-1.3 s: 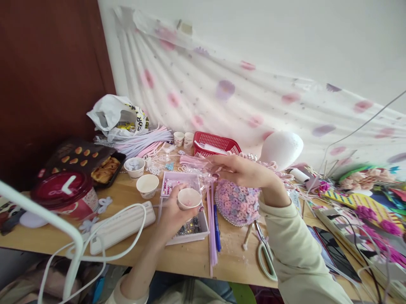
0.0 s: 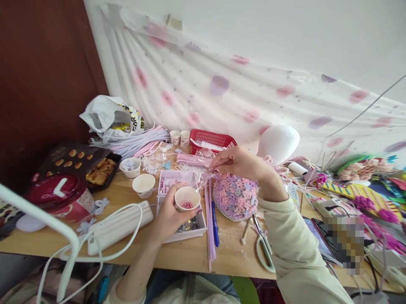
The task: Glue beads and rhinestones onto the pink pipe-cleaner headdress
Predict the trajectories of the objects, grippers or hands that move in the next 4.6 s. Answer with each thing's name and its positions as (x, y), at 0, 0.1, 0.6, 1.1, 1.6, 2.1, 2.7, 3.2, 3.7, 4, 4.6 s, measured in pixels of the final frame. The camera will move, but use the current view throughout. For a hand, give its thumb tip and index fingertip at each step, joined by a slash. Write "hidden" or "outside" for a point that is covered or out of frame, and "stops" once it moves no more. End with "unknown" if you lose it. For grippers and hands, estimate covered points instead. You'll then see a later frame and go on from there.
paper cup with pink beads: (187, 201) (187, 201) (187, 200) (188, 202) (187, 201) (185, 203) (189, 213) stops
clear plastic bag for pink beads: (199, 174) (199, 174) (202, 172) (203, 171) (201, 173) (198, 175) (197, 182) (206, 181) (208, 183) (207, 181) (208, 178)
left hand: (196, 209)/(186, 186) (196, 209)/(186, 185) (197, 207)/(186, 185) (198, 209)/(188, 185) (197, 210)/(187, 186) (194, 207)/(189, 192) (190, 214)/(188, 206) (188, 208)/(189, 213) (189, 211)/(190, 204) (190, 211)/(192, 204) (187, 210)/(189, 209)
right hand: (216, 171)/(211, 170) (217, 171)/(211, 170) (220, 175)/(220, 171) (222, 169)/(219, 166) (224, 175)/(215, 175) (224, 175)/(217, 177) (219, 185)/(220, 186) (225, 188)/(220, 186) (220, 189)/(211, 189) (217, 192)/(211, 195) (218, 191)/(214, 192)

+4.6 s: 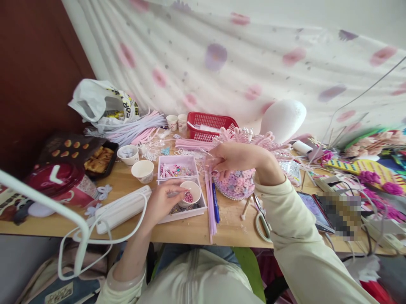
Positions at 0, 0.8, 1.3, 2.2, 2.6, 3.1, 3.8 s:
clear plastic bag for pink beads: (206, 160) (207, 160) (213, 156) (233, 163) (216, 161) (217, 165) (218, 165)
left hand: (186, 192)/(189, 191) (187, 191)/(189, 190) (186, 188)/(183, 181) (161, 169)/(165, 170) (171, 164)/(174, 168) unknown
right hand: (217, 172)/(212, 173) (215, 171)/(212, 174) (217, 167)/(215, 171) (237, 172)/(228, 174) (212, 175)/(211, 168) (212, 178)/(212, 172) (212, 180)/(211, 172)

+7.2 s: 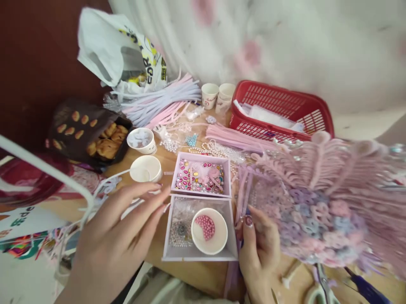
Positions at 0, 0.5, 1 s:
paper cup with pink beads: (209, 231) (209, 231) (181, 198)
clear plastic bag for pink beads: (260, 193) (267, 206) (269, 212)
left hand: (154, 210)/(169, 209) (206, 244)/(213, 214) (187, 211)/(178, 178)
right hand: (246, 222)/(249, 210) (256, 244)/(258, 231) (256, 246)/(257, 232)

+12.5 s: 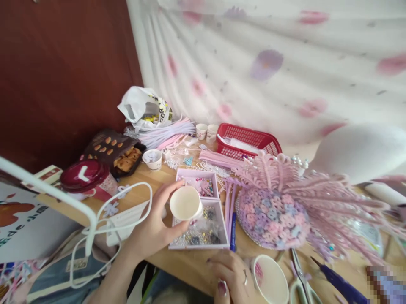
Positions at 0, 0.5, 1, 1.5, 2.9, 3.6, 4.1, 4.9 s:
paper cup with pink beads: (270, 279) (270, 279) (270, 279) (280, 287) (267, 264) stops
empty white paper cup: (186, 205) outside (213, 257) (241, 260) (239, 250) stops
clear bag of blue beads: (188, 160) (188, 160) (188, 160) (188, 160) (188, 160) (209, 146) (238, 128) (320, 254)
left hand: (183, 214)/(182, 183) outside/(249, 280) (210, 270)/(223, 237) (244, 274)/(247, 238) (187, 139)/(184, 133) unknown

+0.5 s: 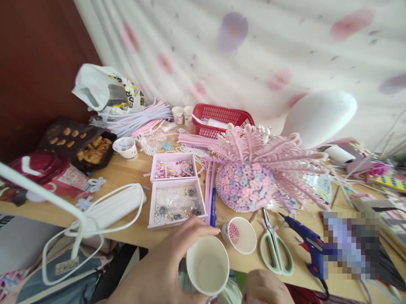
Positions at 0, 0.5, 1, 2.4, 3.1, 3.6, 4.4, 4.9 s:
paper cup with pink beads: (240, 235) (240, 235) (250, 237) (243, 223) stops
empty white paper cup: (207, 265) (193, 226) (217, 223) (218, 217) stops
clear bag of blue beads: (167, 145) (167, 145) (167, 145) (167, 145) (181, 126) (201, 98) (276, 202) (254, 201)
left hand: (197, 281)/(218, 235) (190, 237)/(200, 207) (218, 233)/(220, 204) (159, 121)/(156, 115) unknown

